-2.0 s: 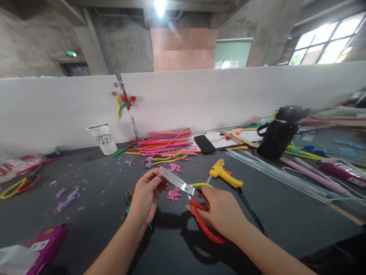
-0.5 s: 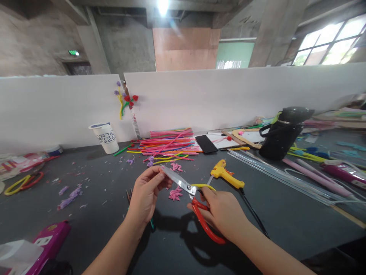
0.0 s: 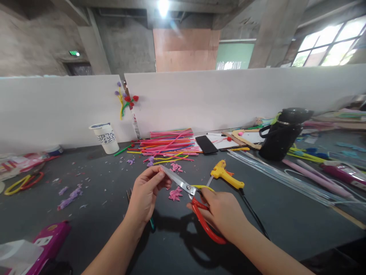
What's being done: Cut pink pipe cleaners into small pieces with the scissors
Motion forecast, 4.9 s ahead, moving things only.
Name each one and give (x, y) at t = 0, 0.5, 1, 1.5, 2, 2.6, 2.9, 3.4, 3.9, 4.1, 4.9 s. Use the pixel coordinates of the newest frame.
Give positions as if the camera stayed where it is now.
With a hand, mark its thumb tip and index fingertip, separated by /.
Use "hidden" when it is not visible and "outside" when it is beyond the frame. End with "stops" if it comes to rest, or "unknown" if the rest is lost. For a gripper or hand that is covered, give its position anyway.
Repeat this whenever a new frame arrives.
scissors with red and yellow handles: (194, 194) (201, 188) (200, 184) (195, 186) (193, 191) (193, 195) (193, 196) (194, 196) (203, 188) (201, 188) (194, 189)
short pink pipe cleaner piece: (164, 171) (176, 179) (190, 200) (187, 197) (171, 174) (166, 173) (166, 173) (165, 172) (185, 188) (189, 197) (187, 195)
left hand: (165, 172)/(165, 172) (179, 181)/(180, 185) (191, 200)/(194, 204) (186, 199)/(190, 198) (174, 178)/(174, 180) (169, 175)/(169, 176) (168, 174)/(169, 175) (168, 175)/(167, 177) (186, 190)/(187, 194) (191, 200)/(192, 203) (183, 200)/(190, 200)
right hand: (191, 203)/(203, 202) (193, 193)/(199, 200) (191, 194)/(192, 196) (191, 196)/(192, 196) (186, 198)/(194, 196) (191, 202)/(197, 198) (191, 202)/(197, 200) (190, 201)/(199, 202) (193, 193)/(197, 197) (191, 196)/(193, 198) (190, 195)/(196, 199)

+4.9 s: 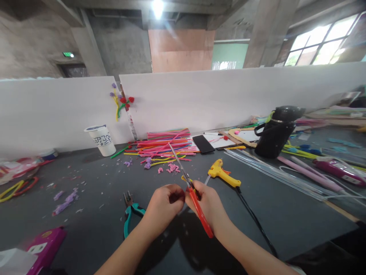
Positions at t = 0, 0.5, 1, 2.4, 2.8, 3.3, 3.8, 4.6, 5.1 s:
scissors with red and yellow handles: (191, 189) (192, 195) (192, 196) (201, 189) (197, 190) (195, 187) (190, 194) stops
short pink pipe cleaner piece: (184, 196) (164, 175) (164, 175) (179, 188) (186, 200) (185, 196) (165, 175) (161, 174) (160, 173)
left hand: (181, 201)/(187, 200) (167, 176)/(167, 178) (167, 176)/(168, 179) (182, 191)/(181, 194) (188, 205)/(190, 205) (182, 201)/(186, 200) (168, 176)/(167, 180) (164, 174)/(164, 177) (164, 174)/(163, 177)
right hand: (188, 195)/(194, 199) (186, 204)/(194, 198) (188, 203)/(195, 199) (191, 193)/(195, 196) (187, 197)/(189, 198) (185, 193)/(188, 196) (184, 201)/(192, 195) stops

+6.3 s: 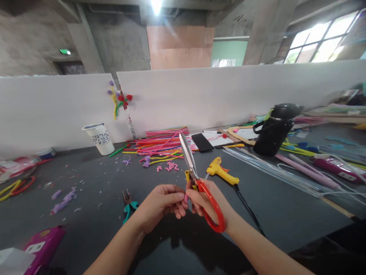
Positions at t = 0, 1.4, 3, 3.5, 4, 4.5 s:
scissors with red and yellow handles: (198, 181) (191, 196) (200, 187) (194, 183) (196, 181) (197, 178)
short pink pipe cleaner piece: (186, 198) (162, 174) (172, 182) (185, 196) (185, 193) hidden
left hand: (186, 195)/(188, 203) (165, 177)/(165, 176) (174, 182)/(174, 185) (182, 200)/(183, 204) (185, 190)/(185, 199) (165, 186)/(168, 189)
right hand: (185, 191)/(186, 192) (189, 202)/(195, 198) (189, 191)/(195, 196) (185, 193)/(187, 197) (184, 188)/(187, 192) (185, 184)/(191, 188)

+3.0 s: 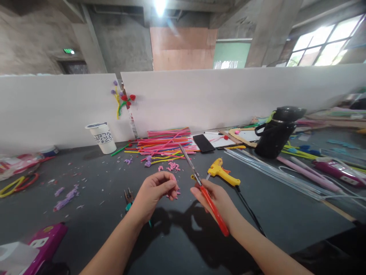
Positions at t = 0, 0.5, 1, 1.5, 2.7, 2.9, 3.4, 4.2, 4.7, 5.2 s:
scissors with red and yellow handles: (201, 187) (196, 183) (198, 181) (199, 178) (197, 177) (195, 177) (194, 171) (188, 179) (191, 189) (189, 190)
short pink pipe cleaner piece: (174, 182) (186, 196) (187, 193) hidden hidden hidden hidden hidden hidden hidden
short pink pipe cleaner piece: (160, 168) (160, 168) (160, 168) (160, 168) (160, 169) (167, 174) (178, 180) (182, 184) (169, 171) (161, 168)
left hand: (177, 181)/(176, 184) (184, 199)/(185, 203) (187, 189)/(186, 199) (167, 185)/(169, 188) (162, 169)/(160, 173) (167, 175)/(166, 180) (175, 183)/(175, 187) (182, 186)/(182, 187) (168, 172)/(168, 173) (162, 171)/(162, 172)
right hand: (191, 191)/(197, 196) (187, 193)/(188, 196) (185, 188)/(189, 191) (187, 184)/(193, 188) (187, 183)/(191, 186) (184, 182)/(189, 187) (185, 179)/(187, 180) (183, 189)/(184, 187) (183, 194)/(189, 191) (187, 195)/(192, 191)

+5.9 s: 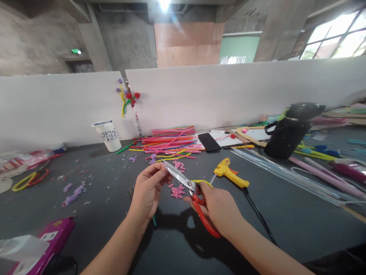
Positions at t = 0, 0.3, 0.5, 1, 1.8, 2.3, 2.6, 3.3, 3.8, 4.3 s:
scissors with red and yellow handles: (194, 192) (194, 192) (194, 191) (206, 185) (194, 193) (193, 193) (193, 194) (193, 193) (198, 186) (207, 179)
short pink pipe cleaner piece: (164, 167) (164, 166) (163, 166) (181, 177) (165, 167) (164, 167) (164, 167) (164, 167) (174, 172) (193, 194)
left hand: (167, 169)/(167, 171) (167, 169)/(167, 170) (167, 168)/(166, 169) (182, 177)/(182, 180) (167, 168)/(168, 170) (167, 168)/(169, 170) (167, 168)/(168, 171) (167, 169)/(167, 170) (177, 173)/(177, 176) (196, 194)/(196, 200)
right hand: (190, 195)/(198, 195) (190, 196)/(199, 197) (191, 196)/(200, 197) (196, 184)/(200, 192) (187, 197)/(197, 195) (186, 196)/(196, 197) (187, 196)/(197, 199) (186, 196)/(197, 197) (192, 188)/(199, 191) (193, 187)/(194, 190)

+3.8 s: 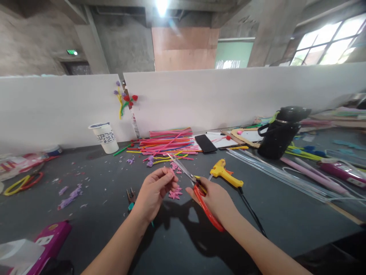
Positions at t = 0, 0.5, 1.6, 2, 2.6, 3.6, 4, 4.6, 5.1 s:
scissors with red and yellow handles: (195, 186) (203, 179) (192, 191) (189, 191) (186, 192) (194, 189) (194, 188) (191, 194) (190, 194)
short pink pipe cleaner piece: (172, 173) (190, 194) (168, 170) (163, 168) (159, 168) (170, 170) (171, 169) (162, 167) (162, 167)
left hand: (174, 174)/(174, 177) (192, 194)/(192, 200) (170, 173)/(169, 175) (166, 172)/(165, 173) (162, 171)/(162, 173) (170, 172)/(171, 174) (172, 174)/(172, 174) (164, 170)/(164, 169) (164, 170)/(164, 170)
right hand: (189, 188)/(196, 191) (189, 187)/(190, 190) (188, 196)/(195, 193) (183, 195)/(193, 194) (181, 194)/(191, 196) (188, 190)/(197, 194) (186, 194)/(196, 194) (186, 197)/(195, 198) (185, 197)/(195, 198)

